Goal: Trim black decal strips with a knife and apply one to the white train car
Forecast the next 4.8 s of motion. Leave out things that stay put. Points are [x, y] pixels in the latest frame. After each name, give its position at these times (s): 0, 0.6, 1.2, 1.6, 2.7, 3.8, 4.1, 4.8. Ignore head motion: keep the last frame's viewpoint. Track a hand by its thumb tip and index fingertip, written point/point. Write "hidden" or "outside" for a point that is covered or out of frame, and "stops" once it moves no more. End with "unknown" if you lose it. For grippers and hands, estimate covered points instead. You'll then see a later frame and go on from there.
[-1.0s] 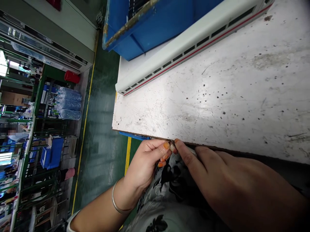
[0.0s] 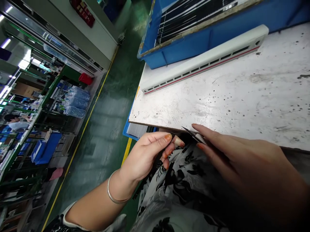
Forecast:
craft knife with pale handle: hidden [205, 143] [226, 143] [205, 142] [197, 143] stops
long black decal strip: [157, 161] [142, 151] [162, 156] [171, 150] hidden hidden hidden [173, 150]
left hand: [173, 134]/[185, 145] [164, 117]/[182, 128] [183, 128]/[191, 143] [187, 130]/[189, 142] [188, 130]/[181, 146] [187, 131]/[182, 147] [186, 132]/[183, 147] [187, 132]/[184, 146]

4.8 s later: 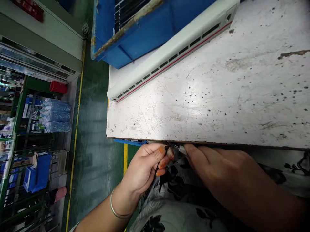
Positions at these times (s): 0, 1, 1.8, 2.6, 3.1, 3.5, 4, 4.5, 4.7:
craft knife with pale handle: [182, 150] [209, 166] [228, 196] [227, 172] [181, 148] stops
right hand: [206, 161]/[186, 153] [201, 181]/[203, 192] [209, 217]/[209, 209] [234, 185]/[215, 143] [214, 165]/[183, 139] [204, 161]/[185, 137] [205, 165]/[184, 137] [208, 167]/[183, 139] [206, 163]/[184, 138]

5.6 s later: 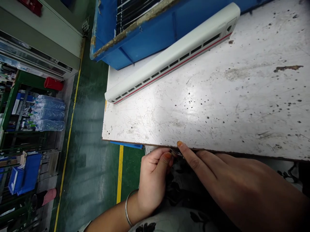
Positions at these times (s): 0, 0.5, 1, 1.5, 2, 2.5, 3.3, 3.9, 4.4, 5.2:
craft knife with pale handle: [180, 155] [179, 155] [179, 154] [179, 154] [179, 154] [180, 155] [179, 154] [191, 168] [197, 165] [183, 158]
long black decal strip: hidden hidden hidden hidden hidden hidden [162, 185] [153, 206] [150, 189] [154, 177]
left hand: [170, 149]/[172, 166] [171, 150]/[173, 167] [171, 150]/[173, 167] [171, 150]/[173, 166] [171, 150]/[173, 167] [171, 150]/[172, 167] [171, 151]/[172, 168] [168, 166]/[180, 185] [164, 156]/[174, 160] [167, 150]/[170, 160]
right hand: [208, 174]/[181, 146] [210, 174]/[182, 145] [208, 172]/[181, 145] [209, 170]/[182, 146] [209, 170]/[182, 147] [209, 169]/[179, 148] [205, 167]/[180, 144] [191, 172]/[188, 184] [205, 177]/[190, 150] [187, 169]/[183, 157]

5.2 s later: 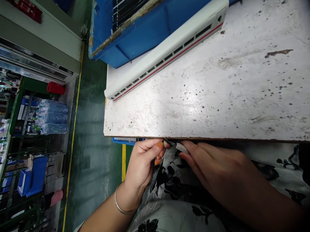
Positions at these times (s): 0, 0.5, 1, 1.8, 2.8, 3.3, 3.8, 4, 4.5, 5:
craft knife with pale handle: [181, 148] [180, 146] [179, 146] [180, 146] [180, 146] [185, 147] [186, 157] [185, 165] [196, 150] [190, 149]
long black decal strip: [153, 166] [155, 166] [156, 165] [156, 167] [156, 166] [146, 174] [139, 199] [142, 204] [158, 185] hidden
left hand: [165, 141]/[168, 151] [165, 140]/[164, 158] [165, 140]/[164, 157] [166, 140]/[165, 156] [166, 140]/[165, 157] [158, 140]/[165, 155] [157, 155]/[169, 177] [163, 161]/[171, 166] [170, 145]/[177, 152] [167, 140]/[175, 151]
right hand: [184, 157]/[181, 147] [188, 152]/[181, 154] [189, 154]/[182, 156] [186, 152]/[179, 146] [186, 152]/[180, 151] [187, 151]/[183, 155] [189, 165]/[192, 180] [184, 172]/[174, 175] [198, 159]/[189, 151] [194, 161]/[198, 169]

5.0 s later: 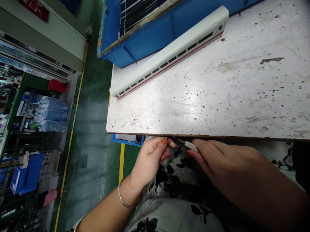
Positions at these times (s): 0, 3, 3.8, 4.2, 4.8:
craft knife with pale handle: [190, 146] [182, 146] [182, 145] [181, 145] [181, 143]
right hand: [194, 156]/[198, 165] [201, 165]/[192, 161] [198, 160]/[189, 160] [200, 156]/[188, 153] [201, 153]/[191, 157]

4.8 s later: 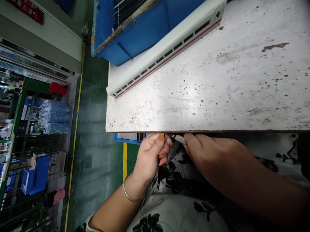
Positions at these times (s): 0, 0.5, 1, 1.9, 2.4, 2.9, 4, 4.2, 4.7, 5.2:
craft knife with pale handle: [180, 139] [188, 143] [181, 159] [176, 139] [174, 140] [174, 141] [175, 141] [175, 141] [173, 138] [178, 146]
long black decal strip: [156, 174] [141, 213] [138, 217] [144, 172] hidden hidden hidden hidden hidden [132, 208]
left hand: [167, 133]/[169, 147] [153, 152]/[157, 169] [152, 150]/[160, 169] [157, 134]/[163, 147] [157, 133]/[163, 147] [157, 133]/[164, 148] [158, 133]/[164, 148] [158, 133]/[163, 149] [157, 136]/[160, 151] [143, 146]/[153, 163]
right hand: [201, 149]/[191, 153] [186, 149]/[199, 162] [182, 167]/[182, 167] [180, 142]/[185, 154] [185, 147]/[183, 154] [185, 147]/[177, 149] [190, 150]/[180, 151] [188, 149]/[179, 149] [184, 144]/[183, 148] [176, 150]/[186, 161]

